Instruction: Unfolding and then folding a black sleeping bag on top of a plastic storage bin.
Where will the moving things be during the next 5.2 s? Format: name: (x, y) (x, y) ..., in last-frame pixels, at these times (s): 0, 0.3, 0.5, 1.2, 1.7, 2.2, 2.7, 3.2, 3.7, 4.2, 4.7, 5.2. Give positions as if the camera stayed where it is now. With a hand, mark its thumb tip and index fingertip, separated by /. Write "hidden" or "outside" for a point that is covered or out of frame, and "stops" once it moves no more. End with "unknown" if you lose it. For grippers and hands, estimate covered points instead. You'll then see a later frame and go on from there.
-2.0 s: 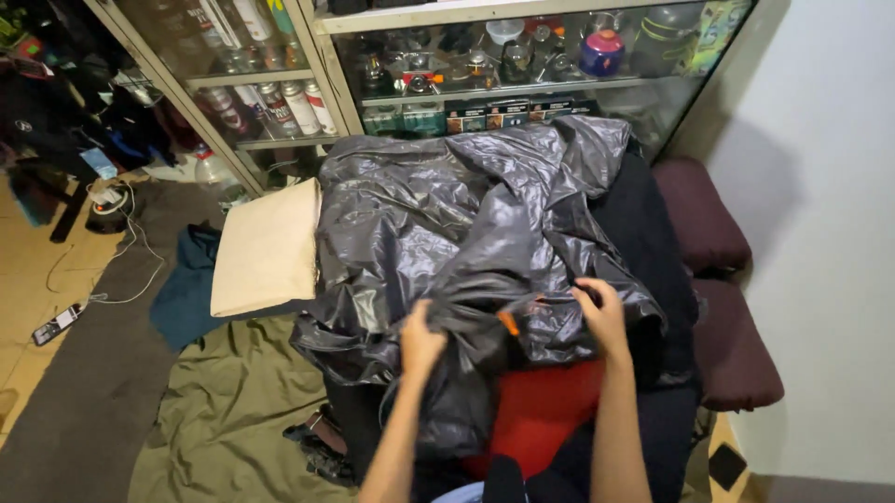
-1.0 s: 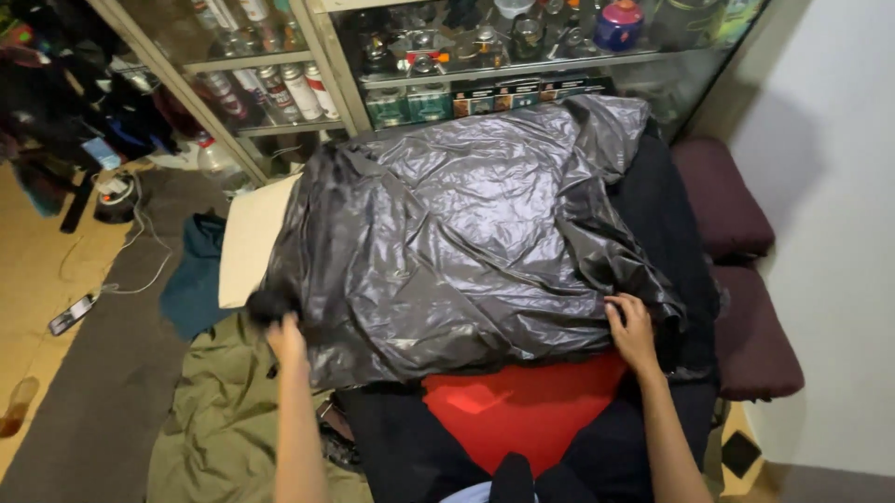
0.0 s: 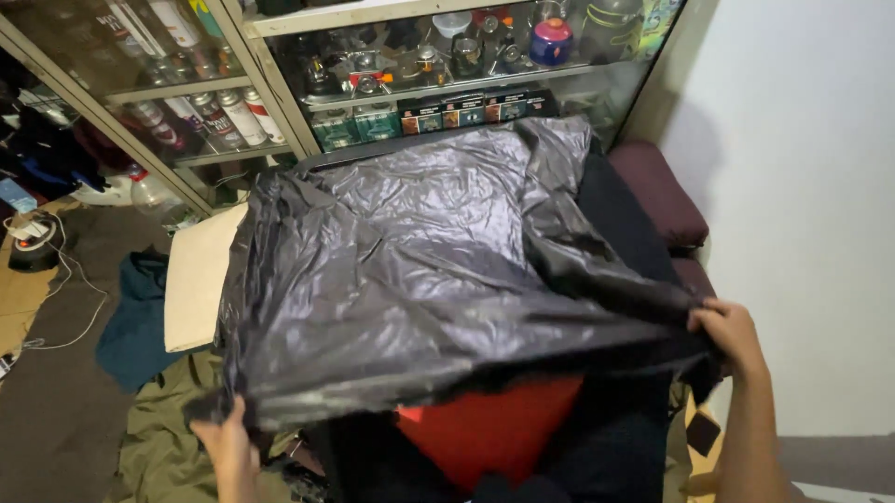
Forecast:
black sleeping bag: (445, 272) (443, 294) (446, 299) (445, 299) (456, 296) (466, 288) (462, 277) (471, 260) (467, 263) (460, 290) (485, 338) (478, 357)
left hand: (239, 393)/(200, 409) (277, 431)/(253, 461) (303, 389)/(262, 386) (387, 345)/(378, 325) (407, 335)/(399, 314) (382, 323)/(377, 299) (435, 286)/(426, 259) (387, 255)/(377, 230) (308, 292)/(293, 272) (289, 388)/(300, 426) (280, 428)/(275, 448) (413, 392)/(406, 365)
right hand: (695, 323)/(697, 327) (677, 338)/(680, 340) (657, 296)/(666, 308) (628, 312)/(646, 322) (711, 298)/(730, 284) (557, 298)/(557, 278) (518, 247)/(525, 222) (549, 213)/(556, 193) (631, 231)/(646, 239) (656, 305)/(673, 315) (698, 380)/(697, 374) (681, 331)/(665, 315)

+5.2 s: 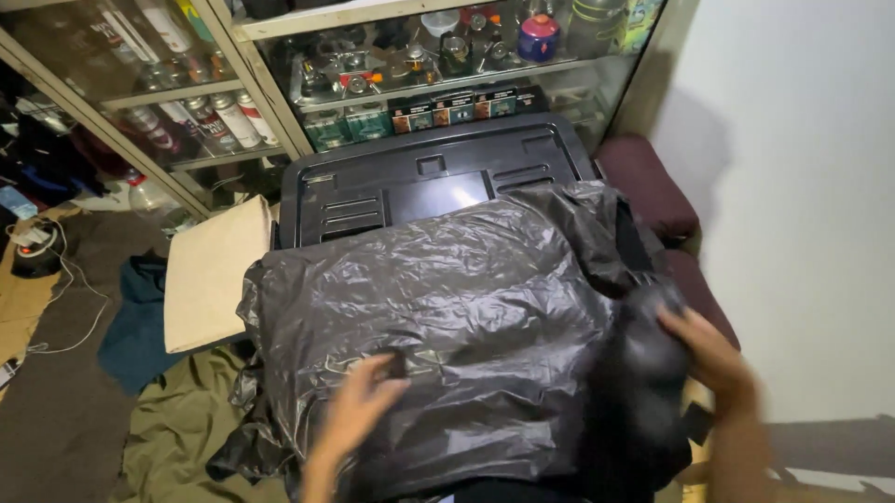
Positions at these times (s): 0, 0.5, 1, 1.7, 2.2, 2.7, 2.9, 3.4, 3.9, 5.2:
black sleeping bag: (461, 356) (471, 357) (447, 371) (461, 358) (468, 349) (459, 313) (447, 298) (430, 187) (445, 250) (440, 257)
left hand: (397, 391)/(391, 365) (379, 411)/(374, 380) (189, 401)/(186, 372) (379, 354)/(358, 322) (315, 347)/(299, 294) (264, 308)/(259, 288) (244, 266)/(242, 245) (317, 131)/(271, 103) (323, 264)/(313, 251) (278, 377)/(275, 412)
right hand: (660, 326)/(646, 310) (624, 165)/(604, 180) (613, 200)/(598, 206) (560, 324)/(537, 286) (591, 302)/(576, 255) (567, 246)/(560, 212) (578, 225)/(574, 209) (542, 112)/(576, 44) (572, 205)/(581, 191) (641, 311)/(652, 327)

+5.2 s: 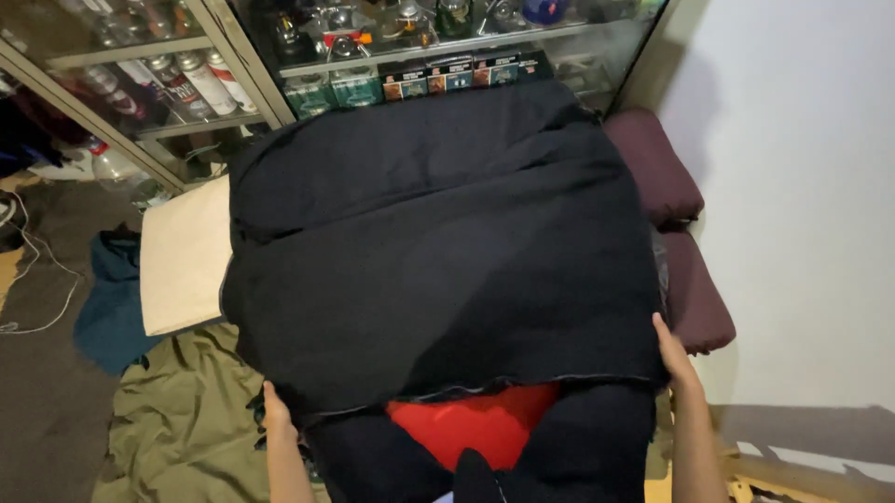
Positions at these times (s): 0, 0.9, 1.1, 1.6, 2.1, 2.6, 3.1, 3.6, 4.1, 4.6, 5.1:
black sleeping bag: (441, 251) (434, 232) (444, 255) (445, 269) (443, 263) (444, 263) (449, 261) (452, 252) (452, 246) (441, 250) (453, 249)
left hand: (268, 380)/(266, 414) (178, 361)/(164, 363) (225, 413)/(216, 419) (366, 355)/(362, 332) (376, 335)/(372, 316) (409, 310)/(400, 292) (338, 318)/(327, 293) (460, 287)/(454, 261) (279, 296)/(251, 286) (255, 293)/(254, 295) (223, 294)/(223, 289)
right hand: (654, 314)/(662, 328) (701, 219)/(702, 232) (683, 279)/(695, 291) (541, 301)/(546, 283) (508, 308)/(508, 287) (524, 282)/(530, 259) (542, 271)/(545, 243) (482, 269)/(478, 242) (613, 209)/(640, 199) (630, 224)/(637, 218) (678, 209)/(677, 208)

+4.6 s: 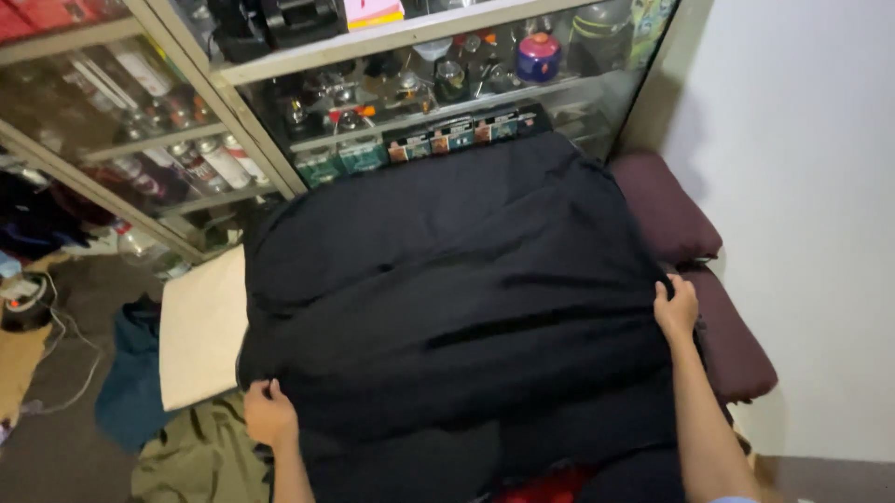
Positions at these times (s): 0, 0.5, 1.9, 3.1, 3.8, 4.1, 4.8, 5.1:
black sleeping bag: (461, 321) (476, 321) (478, 326) (479, 309) (477, 302) (475, 304) (468, 322) (473, 327)
left hand: (271, 380)/(270, 382) (238, 390)/(238, 383) (418, 416)/(406, 390) (271, 335)/(260, 334) (252, 287)/(251, 294) (232, 284)/(235, 288) (235, 499)/outside (286, 479)/(262, 457)
right hand: (660, 280)/(666, 272) (712, 266)/(711, 265) (541, 366)/(541, 339) (626, 217)/(620, 205) (659, 210)/(663, 203) (686, 215)/(692, 207) (784, 382)/(783, 380) (759, 389)/(763, 355)

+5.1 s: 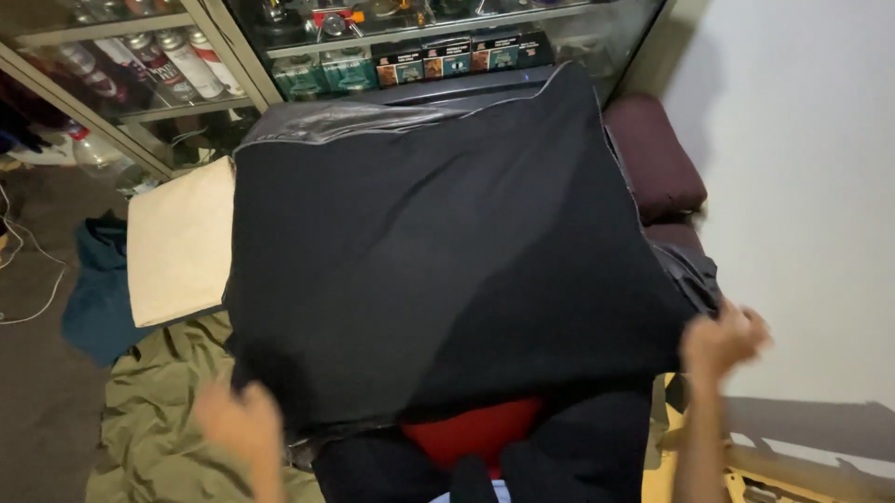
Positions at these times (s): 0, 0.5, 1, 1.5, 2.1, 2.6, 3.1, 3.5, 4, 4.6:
black sleeping bag: (447, 258) (446, 262) (448, 261) (453, 256) (451, 264) (449, 273) (457, 294) (458, 307) stops
left hand: (249, 391)/(225, 369) (413, 313)/(409, 290) (384, 306)/(370, 285) (301, 301)/(275, 292) (244, 307)/(241, 310) (225, 311)/(222, 309) (191, 379)/(191, 381) (246, 431)/(240, 432) (435, 324)/(429, 296) (334, 328)/(322, 312)
right hand: (716, 331)/(725, 300) (497, 296)/(501, 269) (503, 277)/(504, 257) (606, 241)/(614, 229) (628, 225)/(640, 225) (645, 216)/(651, 219) (731, 259)/(748, 279) (715, 339)/(721, 336) (472, 315)/(471, 287) (582, 285)/(590, 269)

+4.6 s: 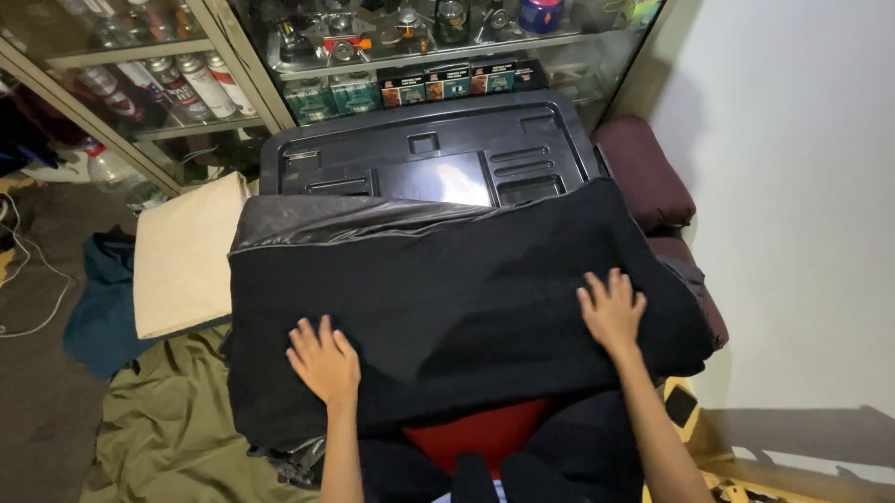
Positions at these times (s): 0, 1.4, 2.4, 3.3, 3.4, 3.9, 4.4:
black sleeping bag: (461, 310) (461, 289) (440, 338) (472, 354) (473, 353) (468, 353) (461, 356)
left hand: (338, 332)/(327, 317) (261, 263)/(253, 237) (154, 325)/(158, 334) (393, 340)/(390, 318) (437, 347)/(433, 320) (343, 335)/(327, 317) (293, 369)/(272, 331)
right hand: (578, 292)/(585, 277) (619, 230)/(633, 215) (617, 251)/(630, 249) (561, 300)/(567, 277) (489, 328)/(485, 300) (578, 308)/(575, 283) (630, 320)/(637, 264)

